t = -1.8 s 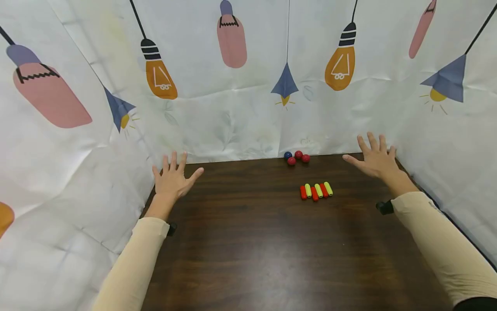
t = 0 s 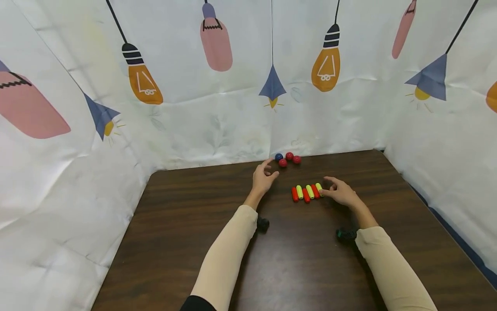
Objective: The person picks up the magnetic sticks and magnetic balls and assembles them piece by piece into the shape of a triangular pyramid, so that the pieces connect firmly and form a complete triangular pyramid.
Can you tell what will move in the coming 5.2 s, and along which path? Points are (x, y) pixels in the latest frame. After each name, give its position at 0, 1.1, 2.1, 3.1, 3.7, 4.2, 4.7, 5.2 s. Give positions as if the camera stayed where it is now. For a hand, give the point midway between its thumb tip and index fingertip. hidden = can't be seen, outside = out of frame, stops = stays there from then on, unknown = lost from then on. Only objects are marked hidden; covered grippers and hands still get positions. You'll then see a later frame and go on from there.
red magnetic ball: (283, 162) (283, 162) (278, 175) (268, 177) (270, 178) (272, 178) (273, 183) (270, 188)
yellow magnetic stick: (319, 188) (324, 189) (324, 188) (322, 176) (300, 179) (288, 184) (286, 186) (283, 188)
left hand: (268, 165) (278, 165) (274, 176) (262, 178) (264, 179) (267, 179) (268, 183) (266, 190)
right hand: (317, 185) (319, 190) (320, 191) (319, 178) (296, 181) (284, 186) stops

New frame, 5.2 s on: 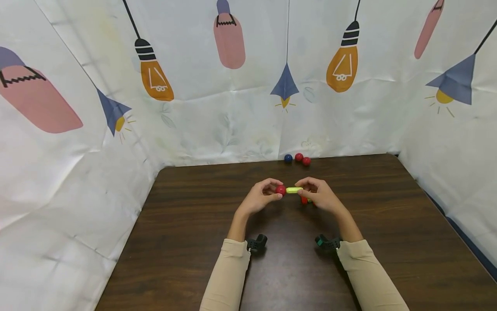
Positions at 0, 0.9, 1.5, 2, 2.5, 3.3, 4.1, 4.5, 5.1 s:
red magnetic ball: (280, 190) (275, 197) (261, 198) (255, 199) stops
yellow magnetic stick: (294, 190) (288, 195) (273, 195) (266, 196) stops
left hand: (276, 192) (271, 199) (257, 200) (250, 202) stops
right hand: (291, 190) (284, 194) (293, 187) (312, 179) (319, 174) (305, 161) (298, 162) (299, 164) (303, 169)

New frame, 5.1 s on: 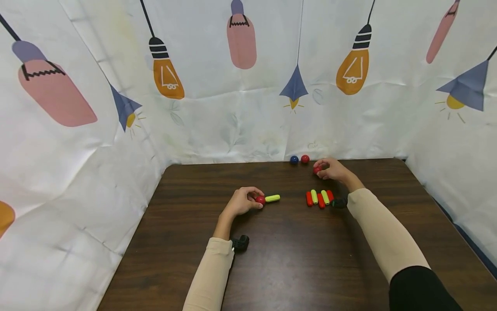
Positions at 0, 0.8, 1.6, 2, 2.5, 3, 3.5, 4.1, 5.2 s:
red magnetic ball: (318, 170) (307, 173) (289, 190) (286, 192) (284, 194) (282, 194) (281, 192) (278, 189) (277, 189)
right hand: (310, 171) (299, 174) (281, 192) (279, 194) (275, 196) (274, 196) (274, 194) (272, 191) (306, 175)

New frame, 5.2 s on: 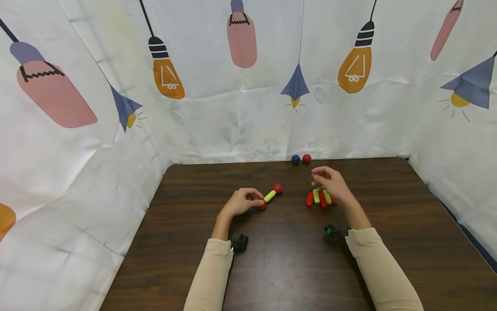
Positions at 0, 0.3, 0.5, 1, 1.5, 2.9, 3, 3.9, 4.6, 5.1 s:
red magnetic stick: (333, 200) (333, 200) (333, 200) (333, 200) (333, 197) (339, 192) (339, 191) (324, 189) (303, 195) (290, 195)
right hand: (307, 175) (324, 178) (328, 182) (329, 192) (329, 194) (335, 193) (334, 193) (319, 191) (297, 197) (283, 197)

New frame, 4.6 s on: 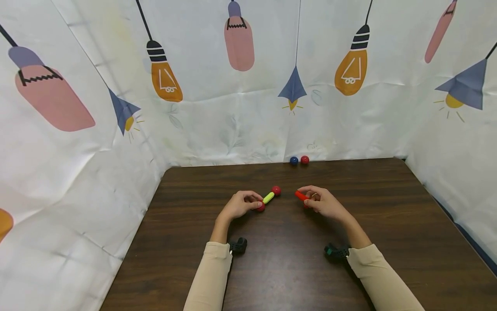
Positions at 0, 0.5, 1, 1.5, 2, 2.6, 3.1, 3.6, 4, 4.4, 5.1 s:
red magnetic ball: (260, 207) (261, 207) (260, 207) (259, 208) (260, 208) (261, 212) (262, 215) (264, 220) (267, 222) stops
yellow magnetic stick: (269, 198) (269, 198) (267, 198) (266, 198) (266, 198) (266, 200) (265, 203) (262, 206) (262, 209) stops
red magnetic ball: (276, 190) (276, 190) (275, 190) (274, 190) (274, 189) (271, 191) (267, 193) (261, 196) (257, 198) stops
red magnetic stick: (301, 196) (289, 196) (284, 196) (282, 197) (281, 197) (280, 198) (277, 198) (273, 198) (269, 199) stops
right hand: (295, 198) (281, 198) (278, 198) (277, 199) (277, 199) (276, 201) (274, 200) (272, 200) (274, 196) (286, 187) (309, 171)

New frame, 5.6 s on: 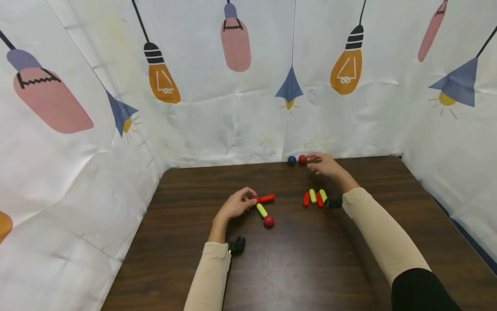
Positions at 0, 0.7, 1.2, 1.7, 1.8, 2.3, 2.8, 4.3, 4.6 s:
red magnetic ball: (302, 159) (302, 159) (310, 165) (303, 168) (301, 170) (287, 189) (281, 194) (279, 197) (279, 198)
right hand: (300, 161) (296, 161) (302, 168) (294, 170) (292, 173) (279, 191) (272, 197) (272, 199) (275, 195)

